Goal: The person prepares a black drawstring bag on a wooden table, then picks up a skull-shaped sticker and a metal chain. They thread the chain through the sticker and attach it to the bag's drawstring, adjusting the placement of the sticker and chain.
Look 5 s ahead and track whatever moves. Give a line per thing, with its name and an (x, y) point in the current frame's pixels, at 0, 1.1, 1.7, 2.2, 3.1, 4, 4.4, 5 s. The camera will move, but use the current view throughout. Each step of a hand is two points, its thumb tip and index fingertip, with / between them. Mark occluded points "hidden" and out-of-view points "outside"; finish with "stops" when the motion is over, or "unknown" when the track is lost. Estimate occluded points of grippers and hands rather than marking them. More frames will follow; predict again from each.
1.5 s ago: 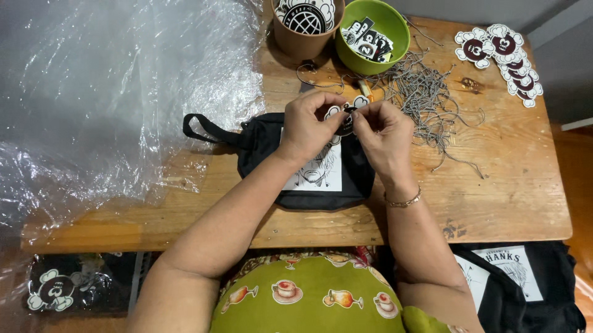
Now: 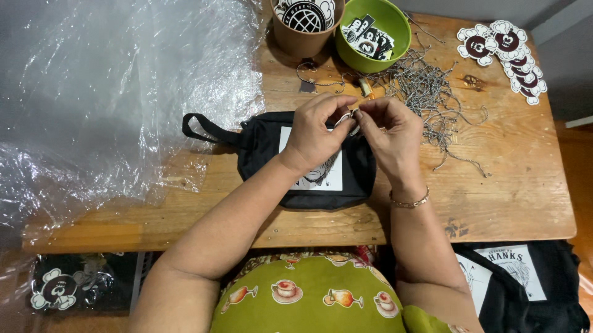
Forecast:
skull-and-crossbones sticker tag: (347, 123) (348, 138) (347, 140) (342, 135) (349, 148) (349, 145) (351, 149) (379, 170)
thin metal ball chain: (353, 111) (354, 122) (353, 120) (345, 113) (354, 121) (341, 116) (343, 119) (354, 142)
left hand: (354, 119)/(358, 98) (353, 123)/(354, 120) (349, 120)/(351, 123) (331, 90)/(335, 92) (343, 124)/(347, 103) (339, 117)/(346, 87) (342, 116)/(346, 94) (347, 139)/(345, 119)
right hand: (361, 113)/(363, 107) (356, 123)/(357, 114) (355, 125)/(357, 116) (351, 124)/(352, 114) (355, 126)/(355, 121) (348, 116)/(343, 113) (345, 123)/(341, 117) (363, 151)/(365, 157)

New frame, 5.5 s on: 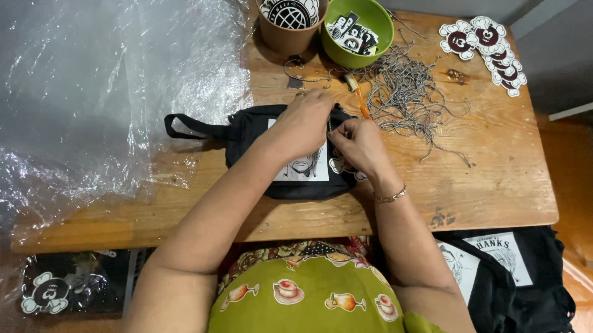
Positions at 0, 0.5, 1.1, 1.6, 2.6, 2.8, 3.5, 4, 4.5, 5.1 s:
left hand: (325, 119)/(328, 115) (343, 105)/(342, 110) (334, 108)/(336, 109) (344, 118)/(336, 119) (333, 115)/(329, 120) (333, 124)/(329, 125) (337, 115)/(331, 118) (343, 109)/(335, 117) (329, 100)/(320, 105) (328, 98)/(330, 104)
right hand: (332, 135)/(331, 139) (331, 141)/(333, 144) (327, 142)/(329, 142) (327, 147)/(331, 148) (331, 142)/(331, 143) (331, 140)/(333, 143) (331, 142)/(331, 144) (334, 142)/(334, 145) (333, 134)/(333, 140) (332, 124)/(330, 123)

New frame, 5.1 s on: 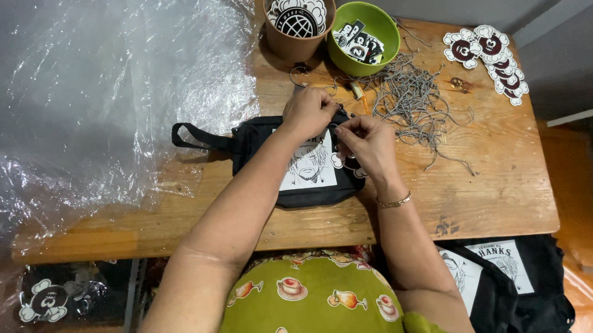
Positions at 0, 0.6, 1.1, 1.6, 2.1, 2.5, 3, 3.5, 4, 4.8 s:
skull-and-crossbones sticker tag: (350, 159) (331, 146) (326, 143) stops
thin metal ball chain: (334, 127) (339, 111) (336, 111) (337, 106) (340, 108) (336, 106) stops
right hand: (338, 133)/(336, 131) (343, 112)/(342, 107) (341, 117)/(336, 112) (344, 111)/(340, 106) (343, 112)/(339, 110) (341, 111)/(338, 111) (338, 108)/(338, 106) (337, 108)/(339, 108) (336, 108)/(337, 107) (333, 108)/(334, 104)

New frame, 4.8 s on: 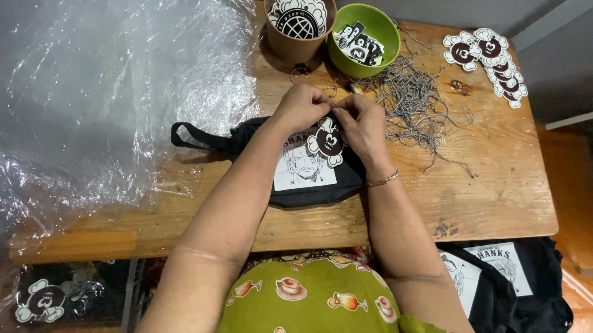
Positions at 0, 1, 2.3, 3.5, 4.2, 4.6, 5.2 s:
left hand: (330, 108)/(333, 108) (329, 102)/(325, 110) (328, 110)/(331, 114) (330, 108)/(325, 117) (328, 110)/(326, 117) (328, 117)/(331, 114) (332, 108)/(330, 109)

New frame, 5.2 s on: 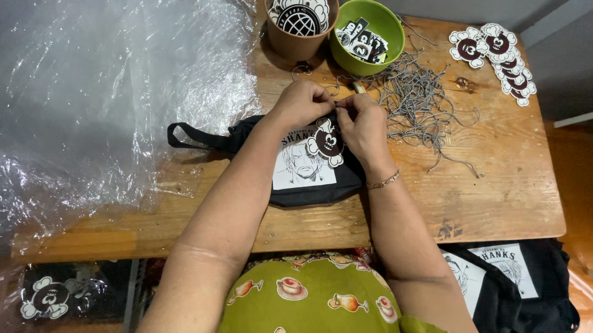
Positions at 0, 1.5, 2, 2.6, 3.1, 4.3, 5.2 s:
skull-and-crossbones sticker tag: (328, 142) (330, 144) (329, 141) (327, 133) (331, 136) (334, 140) (351, 141)
thin metal ball chain: (335, 107) (333, 110) (334, 109) (337, 103) (346, 101) (351, 105) (344, 106)
left hand: (334, 107)/(332, 108) (329, 100)/(325, 108) (327, 88)/(327, 99) (334, 86)/(335, 91) (342, 101)/(340, 109) (347, 108)/(345, 106) (339, 103)/(346, 102)
right hand: (339, 111)/(340, 105) (338, 112)/(340, 106) (339, 111)/(343, 103) (343, 115)/(347, 102) (350, 101)/(349, 99) (351, 105)/(349, 107) (350, 107)/(345, 102)

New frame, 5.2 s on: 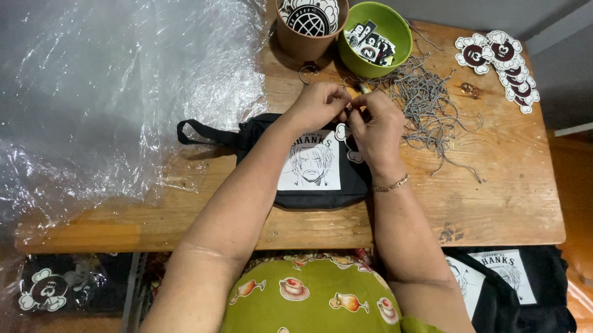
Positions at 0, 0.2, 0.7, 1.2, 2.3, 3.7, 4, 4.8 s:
skull-and-crossbones sticker tag: (356, 142) (354, 141) (350, 140) (344, 142) (344, 139) (346, 141) (346, 143) (354, 145)
thin metal ball chain: (349, 106) (347, 106) (347, 107) (342, 113) (354, 106) (347, 112) (350, 121) hidden
left hand: (344, 103)/(352, 103) (346, 102)/(354, 105) (348, 102)/(348, 110) (340, 98)/(341, 104) (351, 107)/(352, 102) (348, 101)/(349, 107) (349, 104)/(348, 109) (317, 141)/(318, 128)
right hand: (356, 107)/(352, 103) (352, 107)/(349, 104) (355, 106)/(351, 102) (345, 124)/(344, 120) (355, 107)/(355, 108) (351, 117)/(356, 115) (351, 143)/(353, 137) (350, 151)/(357, 126)

